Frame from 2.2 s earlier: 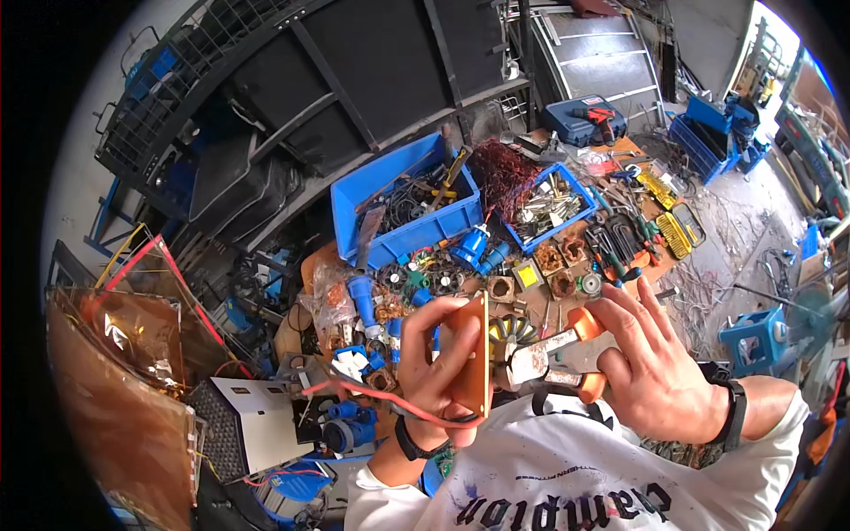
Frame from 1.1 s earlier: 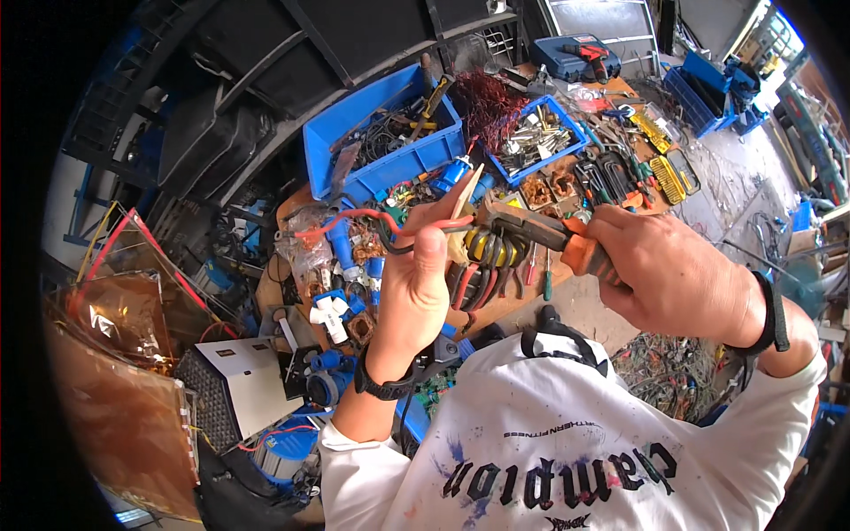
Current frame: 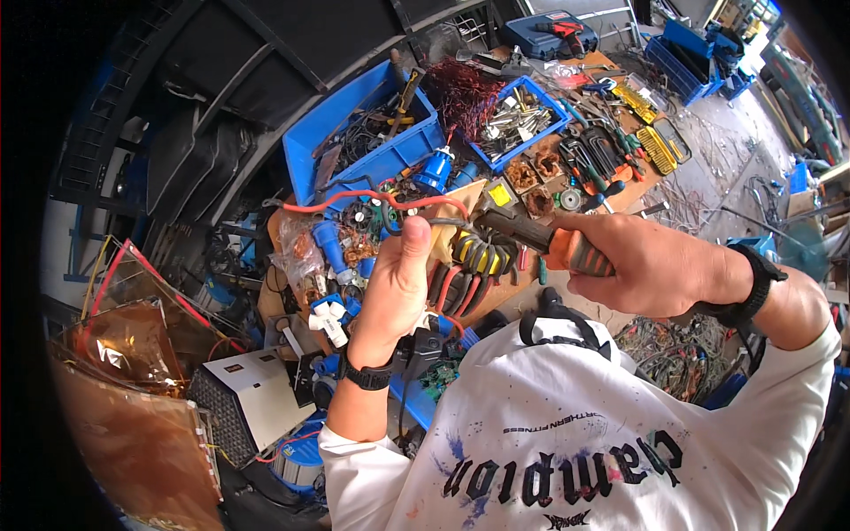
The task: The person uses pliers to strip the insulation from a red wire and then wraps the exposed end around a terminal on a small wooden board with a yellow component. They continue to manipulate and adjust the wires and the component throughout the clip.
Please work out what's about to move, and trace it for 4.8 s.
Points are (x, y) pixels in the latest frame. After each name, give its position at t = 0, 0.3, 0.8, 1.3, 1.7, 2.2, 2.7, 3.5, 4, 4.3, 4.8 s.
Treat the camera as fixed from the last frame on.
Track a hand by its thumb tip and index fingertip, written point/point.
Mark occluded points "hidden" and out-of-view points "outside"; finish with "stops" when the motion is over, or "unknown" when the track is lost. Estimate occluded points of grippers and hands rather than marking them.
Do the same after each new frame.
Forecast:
orange-handled pliers: (555, 243) (555, 248) (547, 246) (537, 243) (531, 247) (525, 251) (526, 276) (542, 276) (565, 253) (547, 261) (528, 250)
board with toroidal coils and wires: (465, 258) (462, 265) (460, 265) (453, 265) (452, 266) (445, 265) (443, 282) (428, 295) (407, 291) (371, 342) (366, 351)
left hand: (408, 212)/(466, 213) (428, 236)/(467, 226) (429, 229)/(459, 223) (423, 231)/(453, 221) (424, 231)/(450, 227) (411, 230)/(445, 235) (409, 249)/(446, 232) (371, 265)/(427, 261) (349, 270)/(411, 269) (322, 332)/(370, 328) (317, 345)/(371, 340)
right hand: (577, 287)/(555, 248) (578, 289)/(562, 257) (598, 296)/(584, 260) (593, 295)/(586, 243) (611, 287)/(593, 257) (569, 295)/(559, 252) (556, 327)/(559, 316) (576, 331)/(569, 321) (566, 260)/(564, 258) (543, 271)/(544, 271) (525, 263)/(526, 261)

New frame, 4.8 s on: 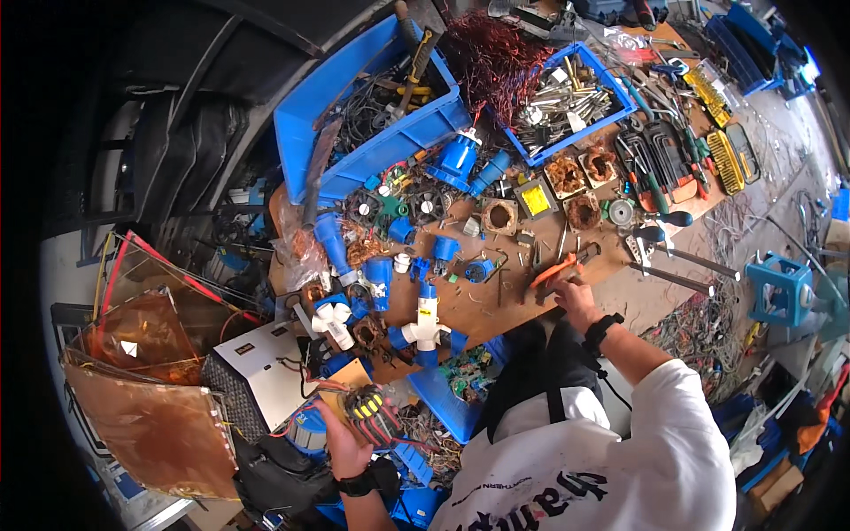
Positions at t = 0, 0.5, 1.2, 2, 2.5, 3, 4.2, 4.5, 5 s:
orange-handled pliers: (560, 268) (571, 303) hidden hidden hidden hidden hidden hidden hidden
board with toroidal coils and wires: (363, 405) (432, 359) (595, 373) (637, 371) (625, 380) (628, 387) (634, 384) (639, 394) (639, 441)
left hand: (310, 401)/(369, 389) (351, 357)/(410, 315) (513, 396)/(556, 321) (586, 347)/(589, 288) (548, 363)/(569, 292) (567, 375)/(583, 299) (603, 424)/(592, 310) (639, 441)/(592, 316) (617, 521)/(593, 343)
right hand: (555, 280)/(557, 277) (520, 394)/(519, 328) (586, 411)/(613, 311) (646, 406)/(680, 315) (716, 301)/(696, 289) (718, 287)/(695, 259) (609, 412)/(634, 315) (610, 433)/(632, 325) (623, 459)/(638, 380)

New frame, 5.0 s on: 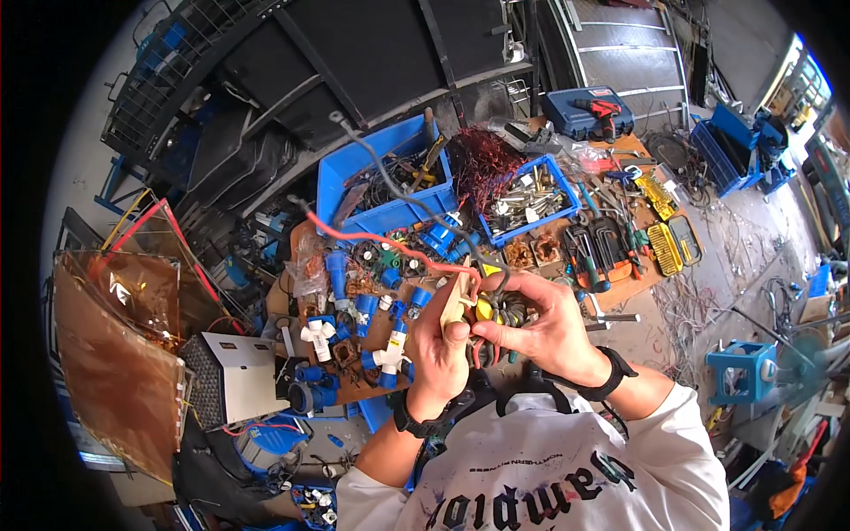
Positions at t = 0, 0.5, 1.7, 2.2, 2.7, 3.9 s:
board with toroidal coils and wires: (486, 319) (485, 321) (489, 312) (498, 328) (492, 328) (465, 314)
left hand: (461, 327)/(464, 270) (451, 295)/(475, 276) (447, 275)/(501, 284) (480, 307)/(500, 272) (467, 292)/(489, 289) (417, 284)/(462, 270)
right hand: (479, 332)/(485, 288) (496, 319)/(493, 286) (495, 328)/(503, 282) (503, 290)/(506, 277) (513, 300)/(522, 288) (493, 336)/(501, 269)

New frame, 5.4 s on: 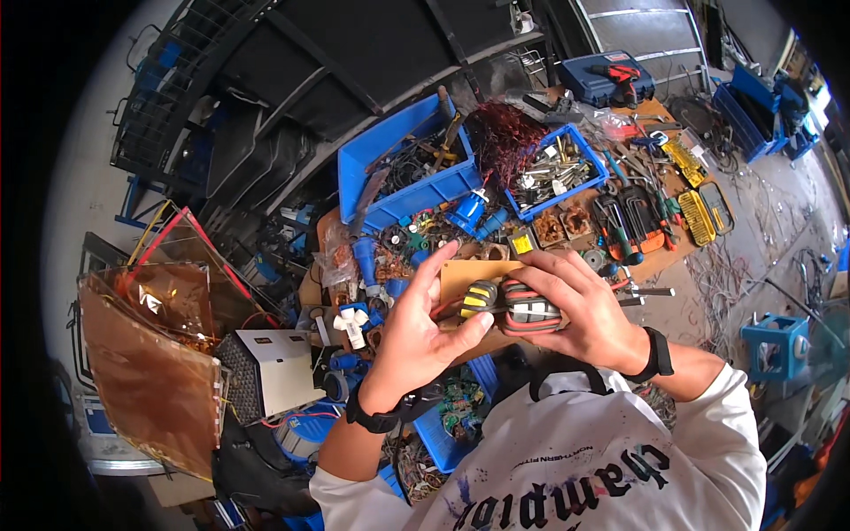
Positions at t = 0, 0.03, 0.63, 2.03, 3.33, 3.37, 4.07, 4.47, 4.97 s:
board with toroidal coils and wires: (497, 303) (496, 303) (491, 313) (505, 329) (514, 280) (514, 282) (504, 314) (485, 327) (490, 325)
left hand: (490, 318)/(456, 243) (489, 320)/(456, 245) (487, 335)/(443, 252) (511, 363)/(488, 294) (526, 344)/(468, 285) (542, 342)/(474, 273) (507, 366)/(464, 266) (466, 384)/(457, 273) (475, 375)/(468, 269)
right hand: (530, 333)/(516, 271) (530, 334)/(517, 273) (532, 344)/(509, 283) (528, 358)/(507, 286) (531, 311)/(533, 236) (531, 317)/(533, 239) (525, 358)/(537, 277) (518, 379)/(523, 295) (511, 374)/(502, 285)

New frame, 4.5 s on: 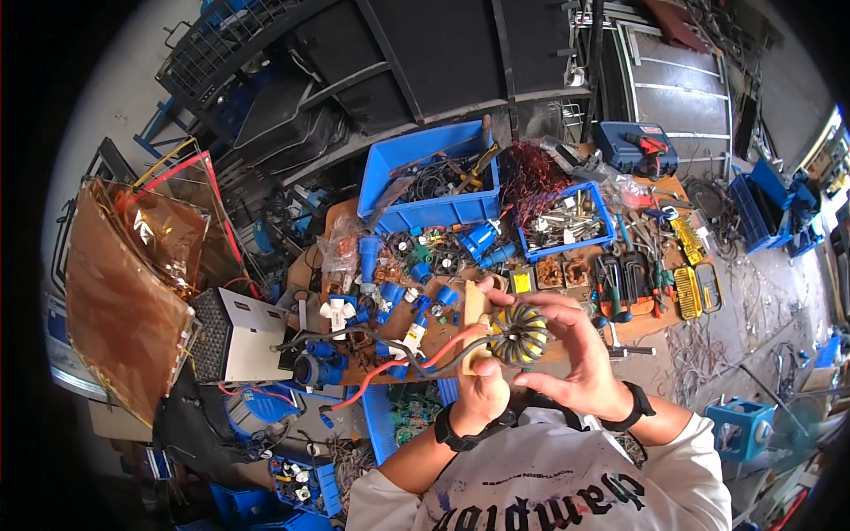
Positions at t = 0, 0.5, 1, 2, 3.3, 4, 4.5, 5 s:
board with toroidal coils and wires: (502, 332) (508, 331) (516, 326) (519, 319) (524, 335) (531, 337) (539, 329) (549, 339)
left hand: (484, 374)/(483, 281) (492, 368)/(491, 281) (488, 354)/(503, 281) (501, 319)/(500, 273) (492, 324)/(518, 292) (510, 331)/(522, 294) (527, 326)/(518, 283) (543, 339)/(534, 289)
right hand: (518, 387)/(541, 312) (517, 379)/(529, 297) (539, 362)/(540, 285) (528, 343)/(531, 282) (563, 352)/(551, 299) (557, 342)/(556, 302) (568, 340)/(564, 296) (567, 363)/(560, 303)

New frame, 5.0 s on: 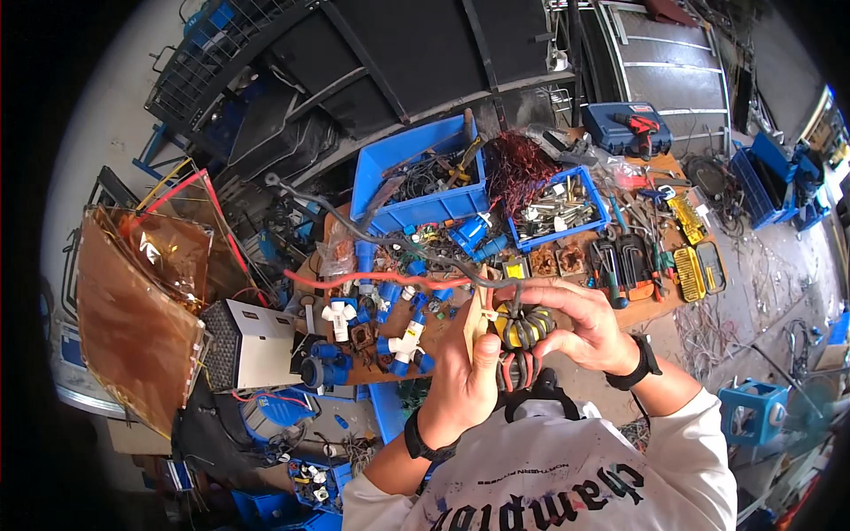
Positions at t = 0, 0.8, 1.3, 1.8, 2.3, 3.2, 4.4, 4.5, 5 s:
board with toroidal coils and wires: (506, 335) (504, 326) (509, 329) (518, 329) (515, 320) (514, 321) (527, 334) (526, 334) (524, 319)
left hand: (489, 336)/(493, 284) (476, 321)/(498, 278) (474, 324)/(498, 274) (485, 325)/(508, 285) (512, 332)/(497, 276) (491, 317)/(508, 283) (511, 347)/(506, 306) (510, 343)/(509, 305) (499, 286)/(525, 277)
right hand: (530, 358)/(517, 297) (521, 337)/(519, 289) (535, 345)/(531, 297) (569, 337)/(545, 296) (516, 345)/(540, 278) (527, 322)/(526, 298) (535, 332)/(528, 310) (535, 331)/(526, 311) (542, 311)/(535, 292)

